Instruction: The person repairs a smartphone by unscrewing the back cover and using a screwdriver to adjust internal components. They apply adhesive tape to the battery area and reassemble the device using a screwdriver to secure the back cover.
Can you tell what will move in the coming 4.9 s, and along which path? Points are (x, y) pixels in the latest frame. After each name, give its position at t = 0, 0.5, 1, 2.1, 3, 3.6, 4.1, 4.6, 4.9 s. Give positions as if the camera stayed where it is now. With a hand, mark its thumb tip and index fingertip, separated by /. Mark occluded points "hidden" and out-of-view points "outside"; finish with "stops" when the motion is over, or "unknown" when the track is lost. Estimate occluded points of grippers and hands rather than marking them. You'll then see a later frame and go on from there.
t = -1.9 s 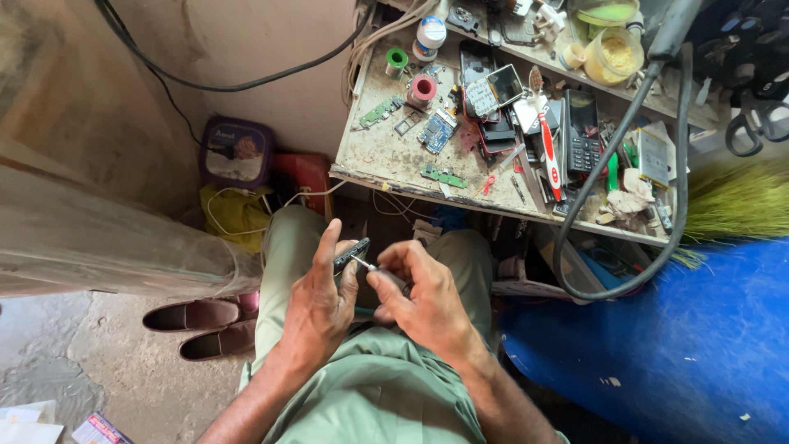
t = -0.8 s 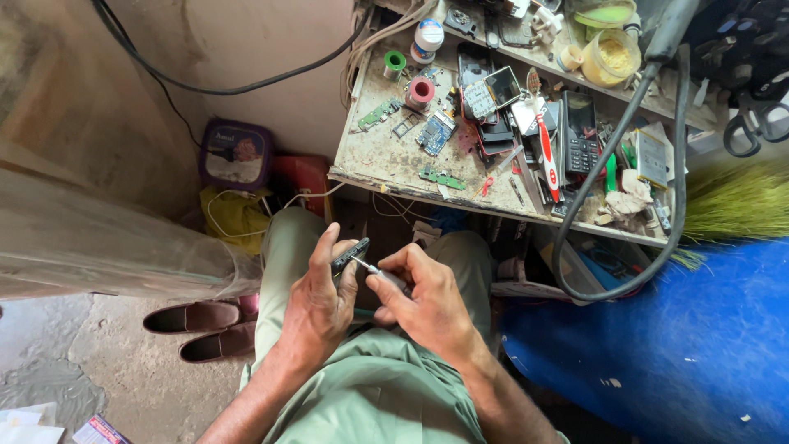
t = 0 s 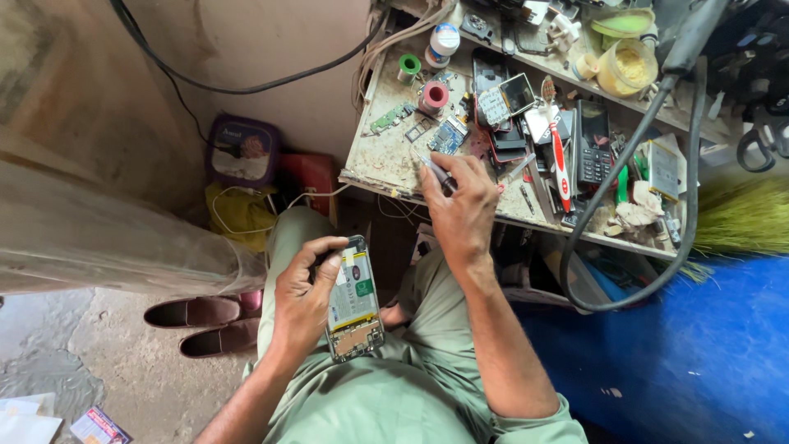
opened smartphone with exposed battery: (350, 300) (368, 302) (367, 312) (358, 308) (356, 268) stops
small precision screwdriver: (440, 174) (404, 266) (400, 279) (410, 286) (387, 276) (386, 277) (397, 284) (389, 280) (397, 285)
left hand: (340, 258)/(345, 244) (359, 261)/(366, 252) (362, 272)/(368, 267) (362, 276)/(343, 229) (361, 280)/(345, 234) (359, 281)/(346, 235) stops
right hand: (426, 171)/(436, 156) (403, 270)/(403, 257) (398, 286)/(396, 274) (398, 287)/(400, 270) (388, 285)/(394, 273) (384, 285)/(392, 265) (388, 285)/(395, 255) (388, 285)/(393, 254) (391, 287)/(399, 247)

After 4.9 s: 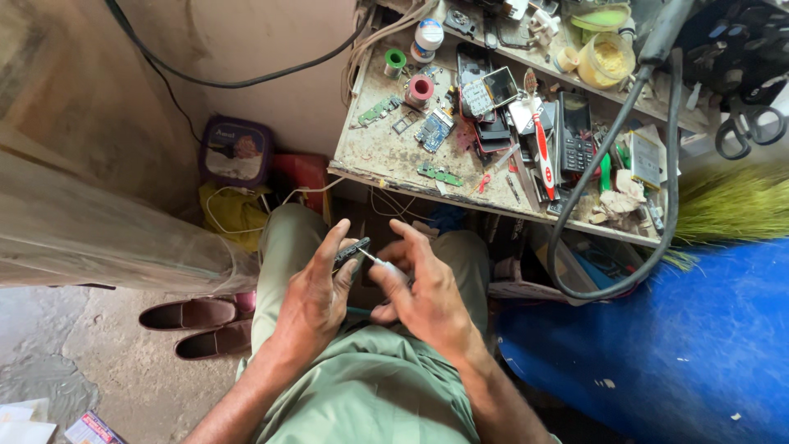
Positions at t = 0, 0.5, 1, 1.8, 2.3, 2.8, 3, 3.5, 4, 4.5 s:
opened smartphone with exposed battery: (350, 252) (352, 251) (349, 251) (324, 266) (358, 262) (339, 253) (326, 245) (322, 232) (349, 233) (351, 237)
small precision screwdriver: (388, 268) (380, 262) (377, 262) (405, 256) (441, 236) (438, 164) (431, 154) (437, 165) (391, 260) (390, 261)
left hand: (353, 268)/(342, 222) (352, 267)/(342, 222) (351, 265)/(338, 221) (300, 234)/(268, 201) (316, 266)/(317, 237) (329, 277)/(329, 251) (321, 266)/(316, 239) (324, 254)/(296, 210) (350, 259)/(356, 249) (349, 257)/(356, 253)
right hand: (382, 270)/(390, 231) (382, 269)/(386, 231) (380, 269)/(384, 229) (385, 270)/(387, 248) (410, 253)/(416, 233) (423, 168)/(432, 147) (411, 150)/(421, 138) (418, 164)/(424, 152) (386, 267)/(384, 254) (385, 269)/(381, 257)

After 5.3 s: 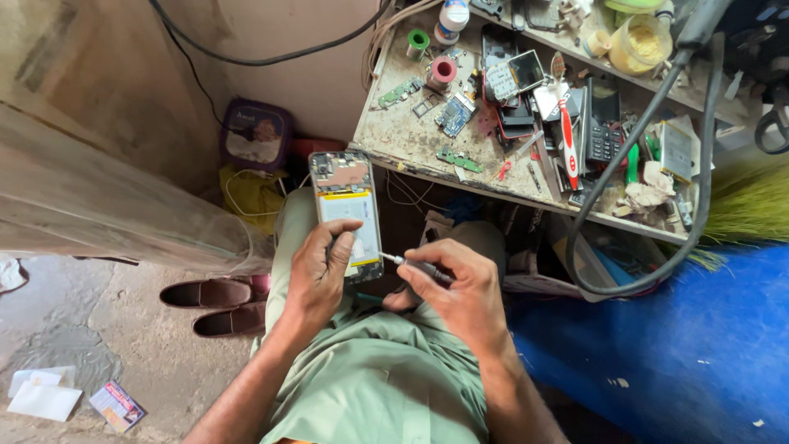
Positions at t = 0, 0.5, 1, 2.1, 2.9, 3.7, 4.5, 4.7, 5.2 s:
small precision screwdriver: (420, 268) (398, 280) (378, 268) (369, 267) (375, 269) (379, 270) (393, 272) (409, 252) (513, 168)
left hand: (351, 235)/(355, 224) (346, 242)/(352, 221) (348, 246)/(359, 219) (341, 253)/(352, 218) (343, 253)/(353, 218) (336, 273)/(352, 215) (343, 266)/(355, 212) (338, 255)/(341, 211) (335, 258)/(300, 197)
right hand: (402, 272)/(406, 260) (382, 285)/(386, 268) (377, 286)/(381, 266) (372, 272)/(379, 262) (375, 271)/(382, 240) (379, 273)/(383, 242) (379, 276)/(381, 249) (409, 265)/(402, 242) (493, 160)/(498, 152)

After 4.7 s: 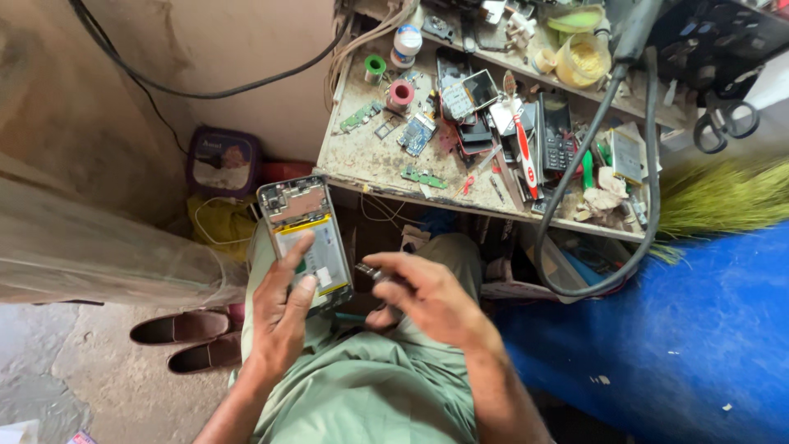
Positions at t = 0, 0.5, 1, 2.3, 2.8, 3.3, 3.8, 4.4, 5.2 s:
opened smartphone with exposed battery: (306, 245) (311, 257) (311, 260) stops
small precision screwdriver: (378, 274) (472, 184) (449, 197) (443, 196) (444, 201) (447, 194) (461, 179) (444, 185) (467, 192)
left hand: (308, 282)/(309, 238) (306, 286)/(267, 228) (304, 286)/(271, 234) stops
right hand: (379, 287)/(371, 264) (454, 179)/(457, 170) (430, 201)/(438, 184) (429, 193)/(439, 189) (427, 196)/(435, 187) (433, 190)/(443, 189) (443, 181)/(448, 163) (431, 187)/(433, 174) (447, 187)/(446, 171)

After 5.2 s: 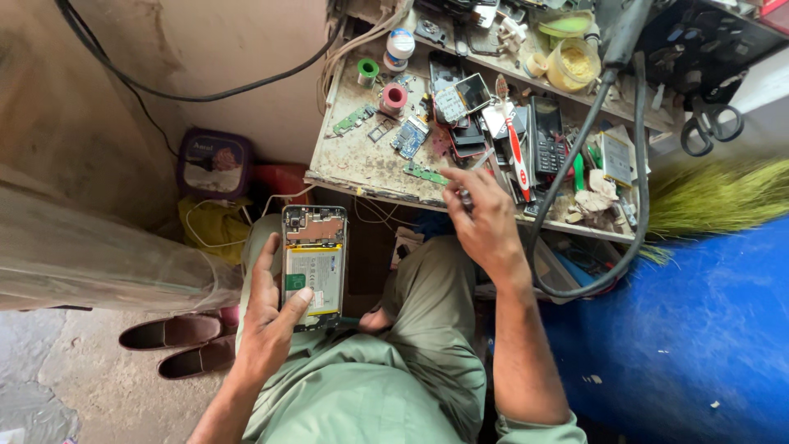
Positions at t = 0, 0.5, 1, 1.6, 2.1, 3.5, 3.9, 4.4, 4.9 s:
opened smartphone with exposed battery: (313, 268) (309, 267) (360, 257) (350, 257) (338, 257) (286, 264) (299, 268) (366, 307) (355, 257)
small precision screwdriver: (465, 197) (489, 208) (421, 277) (411, 288) (438, 283) (516, 314) (540, 318) (420, 353) (422, 281)
small scrap of pale tape: hidden (458, 189) (386, 289) (371, 280) (413, 291) hidden hidden hidden hidden
left hand: (306, 292)/(273, 237) (302, 292)/(274, 239) (365, 288)/(370, 276) (365, 291)/(365, 276) (348, 281)/(349, 271) (306, 292)/(300, 278) (314, 298)/(310, 282) (369, 331)/(375, 322) (359, 284)/(361, 265)
right hand: (445, 193)/(444, 176) (452, 200)/(452, 196) (392, 287)/(390, 283) (375, 284)/(376, 273) (422, 285)/(415, 284) (500, 303)/(506, 303) (529, 304)/(535, 299) (390, 340)/(394, 320) (405, 262)/(414, 256)

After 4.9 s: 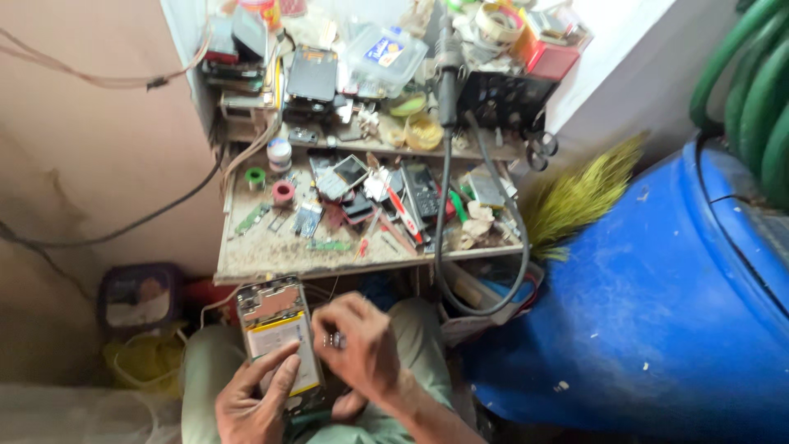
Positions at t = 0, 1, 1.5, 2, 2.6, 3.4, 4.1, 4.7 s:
opened smartphone with exposed battery: (281, 343) hidden hidden hidden (253, 285) (261, 262) (275, 262) (275, 262)
small precision screwdriver: (335, 339) (510, 71) (520, 49) (522, 63) (524, 85) (429, 313) (404, 362) (411, 362)
roll of masking tape: (496, 25) (496, 25) (492, 25) (489, 32) (503, 26) (397, 262) (341, 321) (348, 346)
right hand: (318, 328)/(322, 319) (498, 60)/(503, 55) (499, 42)/(508, 47) (490, 51)/(495, 37) (496, 78)/(503, 69) (406, 295)/(408, 283) (375, 347)/(381, 320) (381, 365)/(373, 343)

